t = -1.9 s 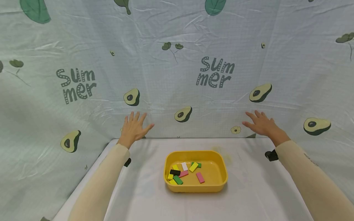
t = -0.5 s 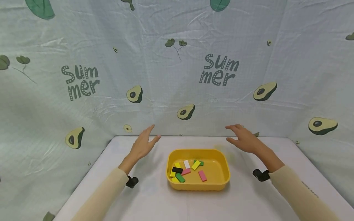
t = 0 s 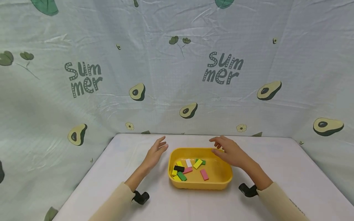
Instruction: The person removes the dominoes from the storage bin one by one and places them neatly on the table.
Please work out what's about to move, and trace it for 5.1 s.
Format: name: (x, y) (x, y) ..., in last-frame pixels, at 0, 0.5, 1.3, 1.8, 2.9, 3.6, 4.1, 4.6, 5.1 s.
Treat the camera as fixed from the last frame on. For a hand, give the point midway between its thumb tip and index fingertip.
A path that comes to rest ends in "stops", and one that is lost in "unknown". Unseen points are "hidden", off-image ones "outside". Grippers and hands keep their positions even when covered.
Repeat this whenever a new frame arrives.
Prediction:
yellow domino: (197, 164) (197, 164) (197, 164) (192, 161) (192, 161) (196, 156) (208, 148) (220, 144) (228, 144)
left hand: (165, 141) (172, 151) (167, 150) stops
right hand: (209, 147) (199, 154) (190, 159) (190, 161) (188, 164) (193, 158) (205, 151) (217, 145) (225, 145)

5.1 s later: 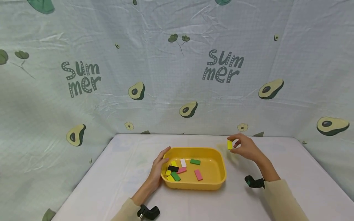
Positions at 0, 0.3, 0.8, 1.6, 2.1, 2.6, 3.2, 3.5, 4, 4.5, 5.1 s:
right hand: (226, 145) (228, 149) (228, 153) (227, 152) (227, 152) (227, 150) (227, 149) (226, 145) (216, 141) (200, 155) (195, 169)

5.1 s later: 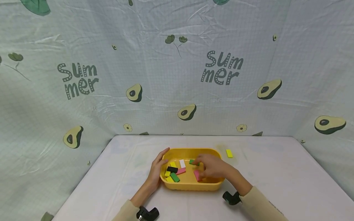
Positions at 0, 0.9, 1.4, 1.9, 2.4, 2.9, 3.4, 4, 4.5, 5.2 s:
pink domino: (197, 176) (197, 176) (196, 173) (198, 169) (203, 161) (210, 154) (220, 147) (232, 148) (237, 151) (238, 154)
right hand: (193, 172) (193, 177) (192, 173) (194, 170) (200, 162) (207, 155) (217, 148) (228, 149) (233, 152) (234, 154)

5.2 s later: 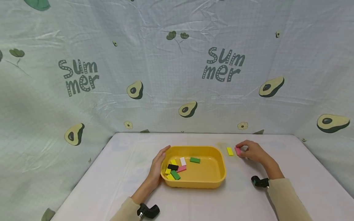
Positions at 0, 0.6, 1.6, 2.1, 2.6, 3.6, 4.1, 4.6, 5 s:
right hand: (235, 151) (235, 152) (235, 149) (234, 144) (229, 137) (213, 141) (202, 150) (189, 158) (179, 165)

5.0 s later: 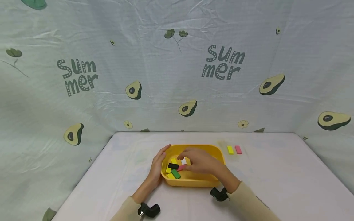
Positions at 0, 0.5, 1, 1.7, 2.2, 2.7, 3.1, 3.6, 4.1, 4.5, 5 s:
green domino: (176, 174) (176, 174) (176, 174) (177, 175) (179, 172) (182, 168) stops
right hand: (178, 164) (172, 170) (172, 175) (173, 176) (176, 172) (180, 169) stops

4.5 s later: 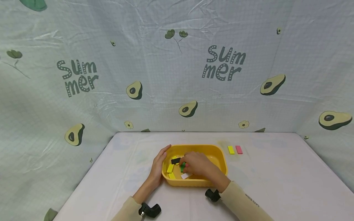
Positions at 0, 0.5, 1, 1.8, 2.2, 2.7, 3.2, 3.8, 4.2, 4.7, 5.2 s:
green domino: (183, 167) (183, 167) (183, 164) (188, 156) (193, 152) (200, 150) (211, 148) (226, 146) (238, 144) (247, 145) (250, 147)
right hand: (180, 169) (180, 169) (180, 165) (185, 157) (191, 154) (197, 152) (209, 150) (223, 147) (234, 145) (243, 146) (246, 147)

